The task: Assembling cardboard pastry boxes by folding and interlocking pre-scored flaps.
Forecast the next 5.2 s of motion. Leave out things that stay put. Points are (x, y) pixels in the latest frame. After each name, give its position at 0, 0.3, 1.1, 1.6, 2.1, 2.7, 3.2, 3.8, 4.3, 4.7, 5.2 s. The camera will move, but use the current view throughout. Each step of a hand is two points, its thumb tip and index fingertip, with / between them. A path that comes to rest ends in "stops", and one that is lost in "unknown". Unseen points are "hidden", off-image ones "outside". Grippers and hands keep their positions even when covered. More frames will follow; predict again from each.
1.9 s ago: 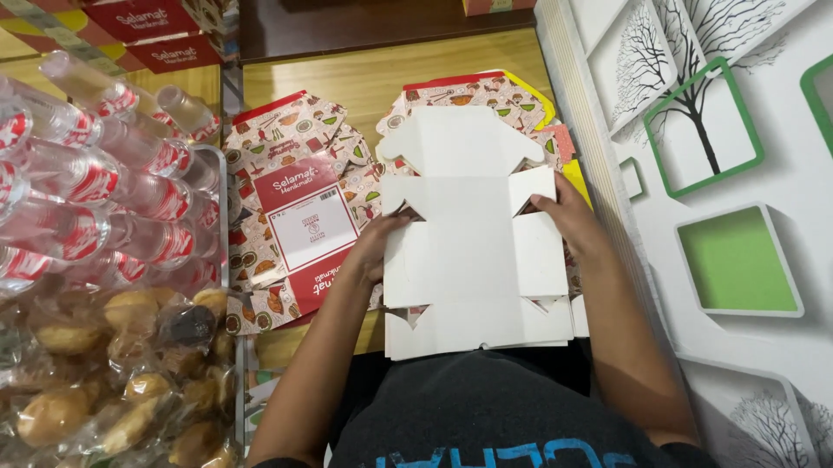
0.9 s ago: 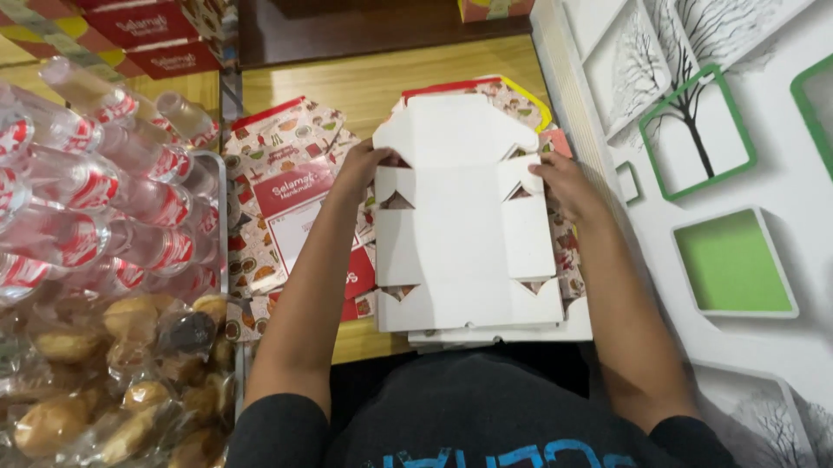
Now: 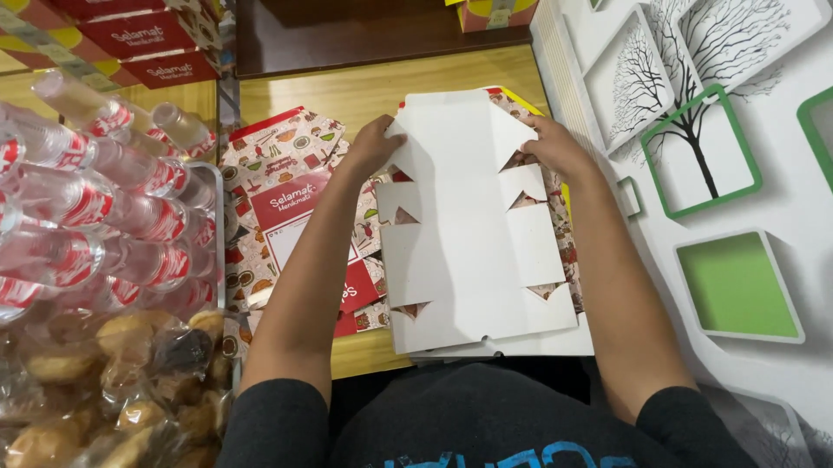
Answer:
left hand: (404, 141)/(400, 127) (414, 141)/(408, 124) (412, 121)/(418, 95) (414, 125)/(422, 102) (415, 125)/(414, 112) (421, 127)/(418, 119) (419, 133)/(423, 126) (414, 155)/(423, 147) (440, 159)/(444, 140) (392, 148)/(376, 123) (415, 171)/(400, 147)
right hand: (522, 149)/(519, 123) (513, 136)/(511, 116) (495, 106)/(478, 77) (487, 105)/(475, 93) (488, 105)/(478, 97) (490, 119)/(479, 112) (492, 120)/(480, 118) (487, 146)/(483, 143) (473, 151)/(454, 137) (524, 145)/(537, 121) (512, 148)/(519, 136)

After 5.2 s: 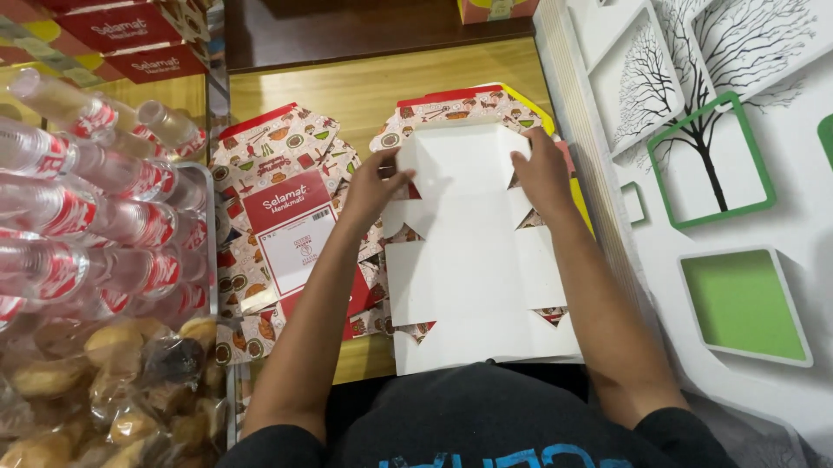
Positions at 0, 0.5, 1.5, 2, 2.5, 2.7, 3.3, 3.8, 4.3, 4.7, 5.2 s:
left hand: (414, 176)/(398, 150) (413, 178)/(406, 146) (445, 179)/(434, 146) (421, 162)/(418, 126) (425, 160)/(424, 156) (433, 159)/(432, 159) (424, 158)/(418, 158) (423, 153)/(418, 156) (431, 179)/(425, 182) (400, 219)/(387, 228) (454, 249)/(440, 219)
right hand: (515, 152)/(522, 138) (513, 155)/(517, 131) (490, 160)/(486, 142) (509, 139)/(502, 128) (498, 137)/(497, 132) (497, 141)/(494, 133) (504, 126)/(503, 124) (501, 126)/(500, 123) (500, 139)/(498, 133) (566, 201)/(574, 191) (517, 232)/(511, 215)

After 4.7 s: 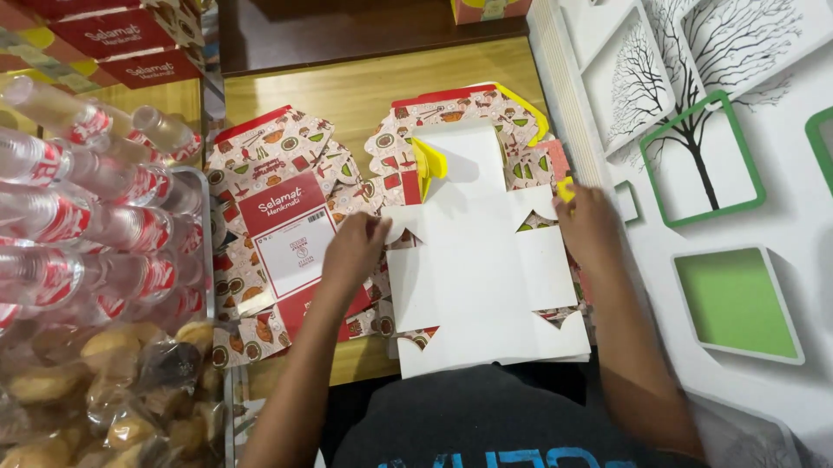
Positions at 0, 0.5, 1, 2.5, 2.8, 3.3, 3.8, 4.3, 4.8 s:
stack of white-backed cardboard box blanks: (472, 242) (474, 245) (474, 246) (471, 242) (463, 195) (468, 197) (468, 195) (471, 194) (475, 201)
left hand: (393, 222)/(380, 230) (446, 251)/(432, 221) (465, 250)/(456, 224) (411, 277)/(397, 257) (424, 219)/(413, 209) (436, 225)/(430, 196) (459, 235)/(451, 206) (465, 233)/(456, 198) (398, 240)/(382, 209)
right hand: (560, 202)/(567, 191) (510, 233)/(504, 216) (517, 235)/(497, 215) (540, 264)/(552, 238) (502, 208)/(507, 199) (500, 216)/(496, 190) (475, 224)/(486, 195) (480, 224)/(486, 191) (554, 245)/(553, 209)

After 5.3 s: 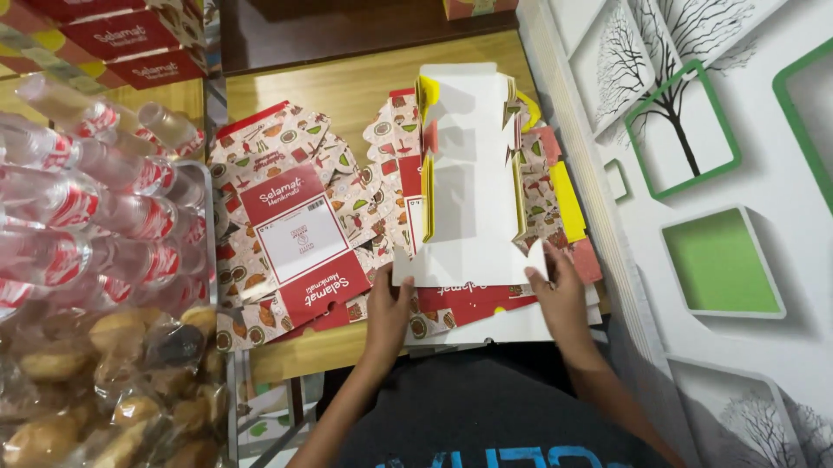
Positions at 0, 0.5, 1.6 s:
left hand: (411, 281)/(400, 264) (456, 298)/(450, 263) (422, 288)/(432, 270)
right hand: (527, 269)/(547, 241) (487, 292)/(490, 261) (533, 281)/(512, 258)

